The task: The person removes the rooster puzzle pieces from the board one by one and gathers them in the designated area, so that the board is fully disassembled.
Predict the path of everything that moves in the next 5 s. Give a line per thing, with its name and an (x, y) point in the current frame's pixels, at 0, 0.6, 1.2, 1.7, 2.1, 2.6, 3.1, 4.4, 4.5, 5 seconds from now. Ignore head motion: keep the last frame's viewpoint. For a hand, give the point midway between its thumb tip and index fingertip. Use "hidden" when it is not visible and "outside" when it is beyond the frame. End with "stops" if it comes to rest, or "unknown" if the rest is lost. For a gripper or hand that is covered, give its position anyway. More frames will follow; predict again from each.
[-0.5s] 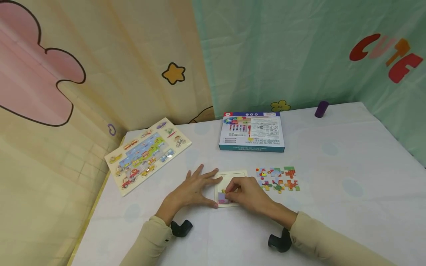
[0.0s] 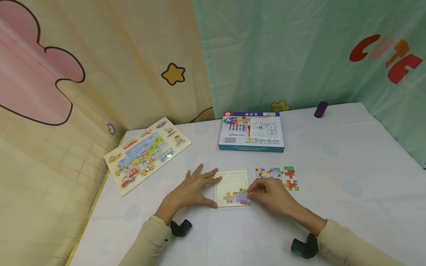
purple and pink corner puzzle piece: (245, 199) (264, 201) (265, 200) (265, 201) (265, 201) hidden hidden hidden hidden (265, 202)
yellow and purple edge puzzle piece: (232, 197) (232, 197) (232, 197) (232, 197) (232, 197) (232, 197) (231, 198) (230, 199) (231, 196) (256, 193)
right hand: (248, 196) (268, 198) (268, 198) (268, 198) (268, 198) (251, 195) (234, 199) (233, 197) (234, 196) (260, 193)

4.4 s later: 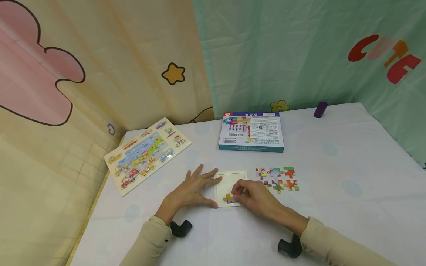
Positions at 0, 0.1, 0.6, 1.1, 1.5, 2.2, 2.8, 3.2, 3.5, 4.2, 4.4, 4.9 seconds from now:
yellow and purple edge puzzle piece: (230, 199) (231, 196) (256, 193) (278, 197) (281, 200) (280, 201) hidden hidden hidden hidden hidden (280, 200)
green and purple corner puzzle piece: (242, 196) (242, 196) (242, 196) (242, 196) (242, 196) (242, 196) (242, 196) (242, 197) (242, 197) (243, 197) (246, 197) (285, 197)
right hand: (233, 197) (234, 196) (260, 193) (283, 195) (286, 198) (284, 198) (258, 193) (242, 194) (242, 194) (243, 193) (247, 193) (284, 190)

